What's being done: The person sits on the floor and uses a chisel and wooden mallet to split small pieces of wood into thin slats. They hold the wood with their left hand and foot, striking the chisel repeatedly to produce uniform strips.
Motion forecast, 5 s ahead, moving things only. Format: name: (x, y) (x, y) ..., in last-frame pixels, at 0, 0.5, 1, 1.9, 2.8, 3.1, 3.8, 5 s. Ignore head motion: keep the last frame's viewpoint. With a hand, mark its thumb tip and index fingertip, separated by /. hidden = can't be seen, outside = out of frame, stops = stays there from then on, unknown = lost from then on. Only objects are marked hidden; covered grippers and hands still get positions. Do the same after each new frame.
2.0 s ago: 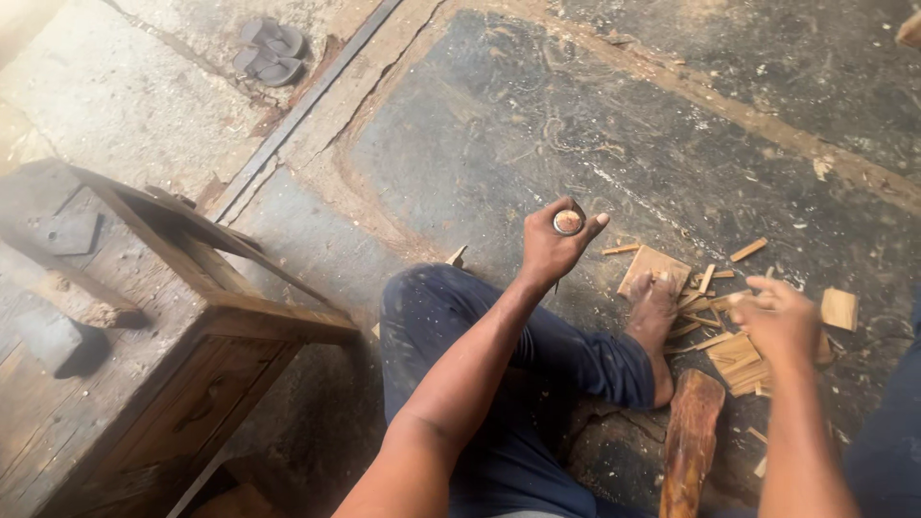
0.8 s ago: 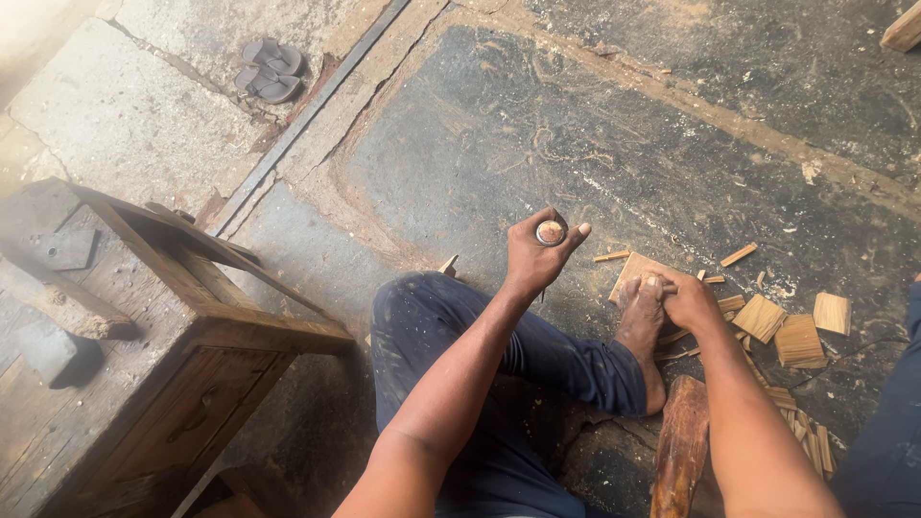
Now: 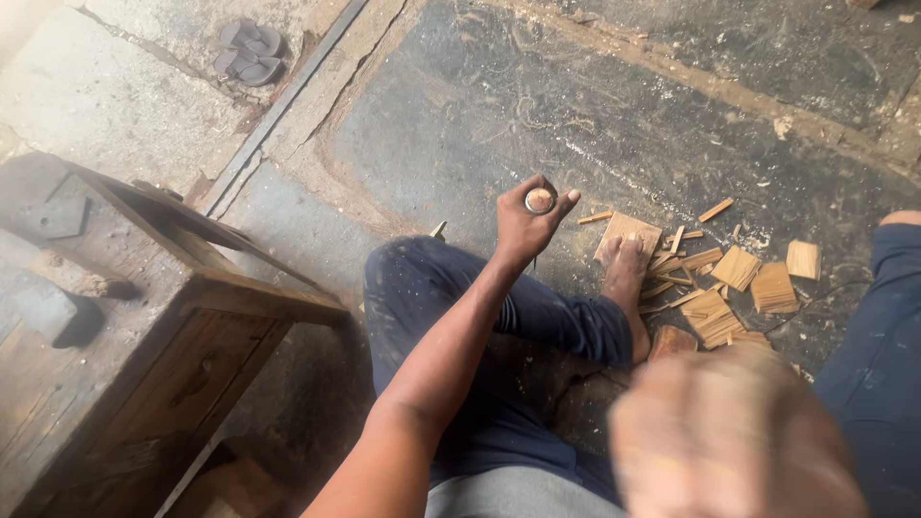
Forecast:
wood-handled chisel: (538, 210) (541, 214) (549, 206) (564, 185) (566, 214) (564, 213) (560, 219) (621, 148)
left hand: (576, 201)/(553, 212) (577, 202)/(555, 215) (585, 197)/(565, 209) (599, 181)/(577, 186) (600, 210)/(578, 220) (600, 208)/(578, 219) (597, 214)/(574, 224) (676, 141)/(645, 150)
right hand: (706, 272)/(671, 220) (663, 282)/(628, 233) (639, 313)/(639, 296) (633, 241)/(643, 216) (709, 220)/(703, 185) (655, 257)/(650, 240) (661, 262)/(645, 255) (648, 242)/(652, 233)

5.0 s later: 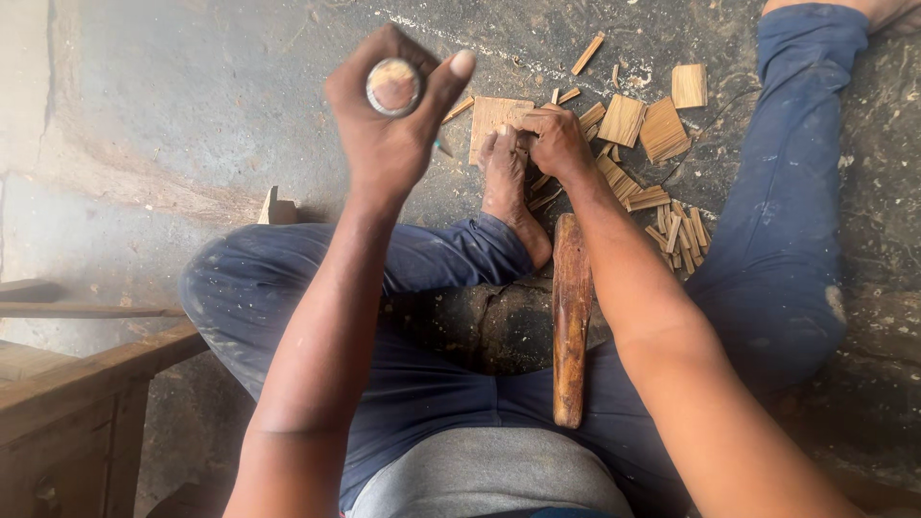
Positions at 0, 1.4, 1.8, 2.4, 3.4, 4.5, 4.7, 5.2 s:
wood-handled chisel: (400, 95) (499, 53) (436, 37) (341, 149) (315, 150) (322, 190) (326, 189) (316, 209)
left hand: (464, 59)/(434, 83) (546, 60)/(526, 38) (492, 9)/(472, 7) (330, 106)/(318, 125) (308, 115)/(287, 123) (345, 147)/(337, 169) (348, 146)/(339, 168) (341, 167)/(332, 188)

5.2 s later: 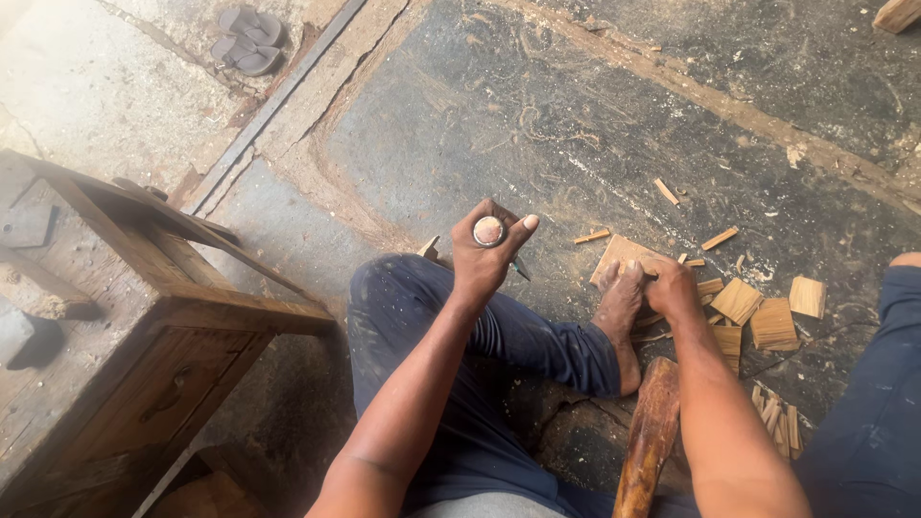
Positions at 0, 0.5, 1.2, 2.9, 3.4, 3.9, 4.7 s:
wood-handled chisel: (497, 242) (504, 240) (565, 214) (724, 205) (738, 205) (702, 176) (665, 176)
left hand: (533, 221)/(515, 233) (545, 223)/(524, 232) (618, 204)/(592, 206) (777, 220)/(741, 212) (783, 216)/(761, 200) (743, 183)/(723, 166) (701, 174)/(685, 165)
right hand: (640, 273)/(642, 263) (642, 273)/(635, 260) (641, 260)/(634, 260) (714, 335)/(726, 312) unknown

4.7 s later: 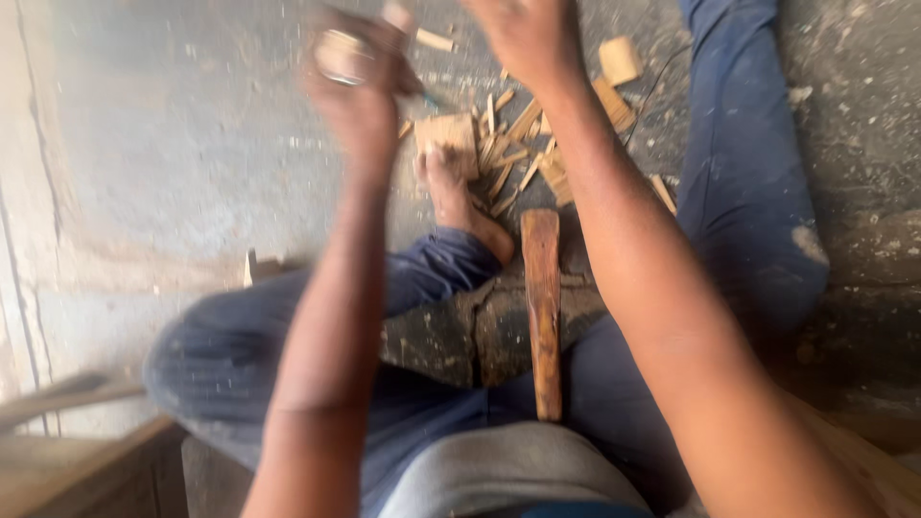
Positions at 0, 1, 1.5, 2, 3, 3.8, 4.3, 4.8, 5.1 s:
wood-handled chisel: (368, 68) (223, 198) (224, 203) (229, 201) (381, 91) (437, 59) (372, 74) (258, 189) (234, 263)
small wood piece: hidden (493, 146) (488, 147) (463, 139) hidden hidden hidden hidden (482, 140)
left hand: (396, 41)/(380, 39) (182, 164)/(180, 185) (189, 169)/(185, 190) (203, 169)/(199, 192) (442, 61)/(416, 78) (475, 51)/(457, 48) (407, 37)/(397, 61) (234, 152)/(227, 169) (198, 248)/(202, 266)
right hand: (446, 34)/(455, 24) (502, 146)/(489, 130) (490, 151)/(493, 143) (463, 140)/(456, 127) (505, 124)/(504, 96) (409, 74)/(420, 59) (470, 56)/(475, 23) (483, 147)/(485, 129) (486, 153)/(474, 133)

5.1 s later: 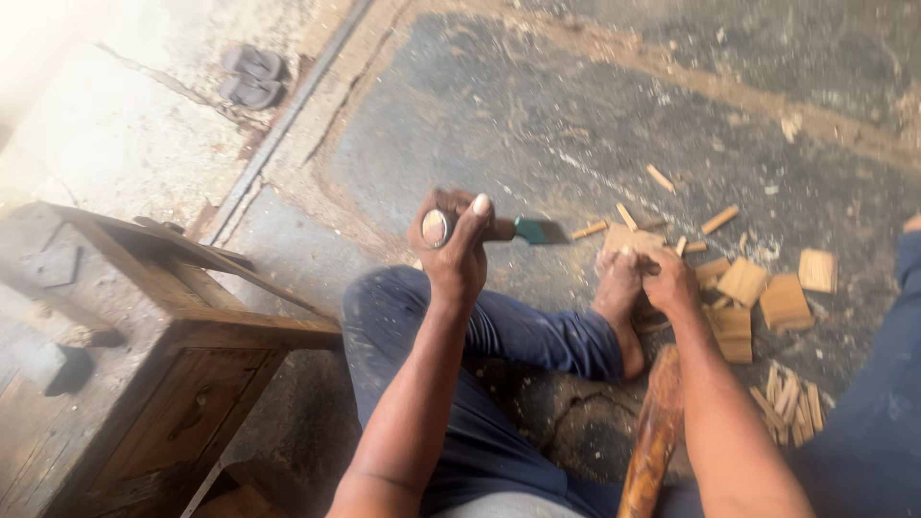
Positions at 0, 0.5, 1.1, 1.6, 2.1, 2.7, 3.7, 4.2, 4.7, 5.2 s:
wood-handled chisel: (489, 229) (466, 251) (459, 267) (443, 275) (441, 280) (473, 264) (482, 276) (474, 281) (472, 282) (467, 281)
small wood piece: (643, 258) (705, 290) (709, 381) (681, 387) (666, 407) (662, 284) (718, 298) (706, 299) (674, 271) (658, 262)
left hand: (480, 206)/(468, 219) (456, 220)/(449, 233) (447, 232)/(444, 246) (430, 244)/(429, 257) (435, 247)/(432, 261) (469, 235)/(460, 244) (484, 247)/(474, 256) (486, 253)/(477, 263) stops
right hand: (641, 269)/(640, 249) (696, 296)/(696, 290) (667, 386)/(713, 377) (654, 400)/(706, 384) (639, 411)/(672, 382) (656, 309)/(655, 283) (692, 303)/(709, 288) (691, 305)/(699, 289) (666, 282)/(668, 262) (647, 270)/(655, 250)

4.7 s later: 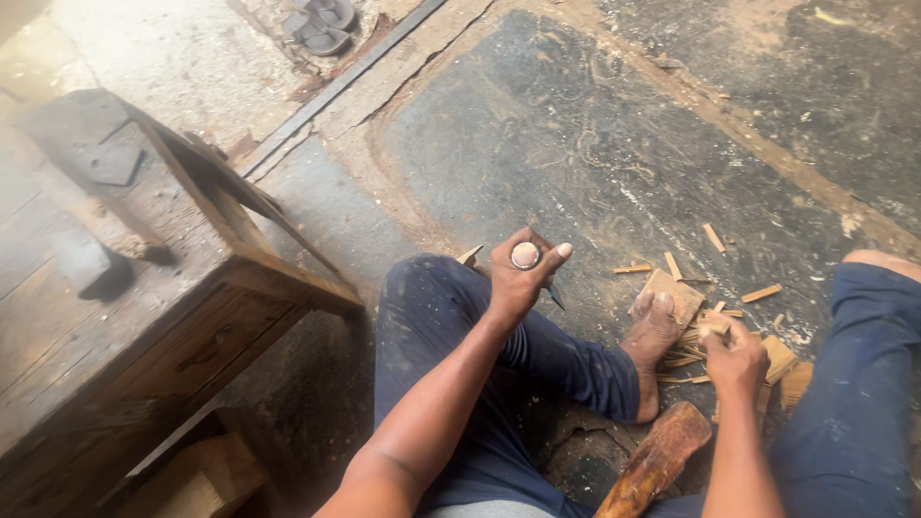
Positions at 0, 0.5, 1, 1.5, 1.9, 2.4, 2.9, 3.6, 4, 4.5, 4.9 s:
wood-handled chisel: (534, 269) (528, 267) (548, 251) (566, 254) (603, 263) (613, 276) (590, 275) (795, 265) (823, 270) (795, 252) (796, 252)
small wood piece: (714, 327) (700, 313) (709, 306) (691, 304) (691, 305) (692, 307) (682, 302) hidden hidden hidden hidden
left hand: (565, 249)/(547, 260) (559, 247)/(543, 257) (568, 230)/(552, 236) (582, 232)/(566, 234) (627, 245)/(606, 247) (637, 257)/(618, 258) (617, 265)/(605, 259) (853, 306)/(820, 280) (884, 305)/(845, 280) (850, 279)/(832, 250) (852, 276)/(821, 242)
right hand: (703, 334)/(710, 317) (687, 318)/(701, 302) (694, 315)/(706, 303) (686, 308)/(690, 301) (685, 310)/(692, 310) (687, 310)/(691, 303) (686, 309)/(687, 308) (678, 403)/(694, 396) (613, 422)/(670, 404) (615, 424)/(667, 402) (623, 427)/(672, 405)

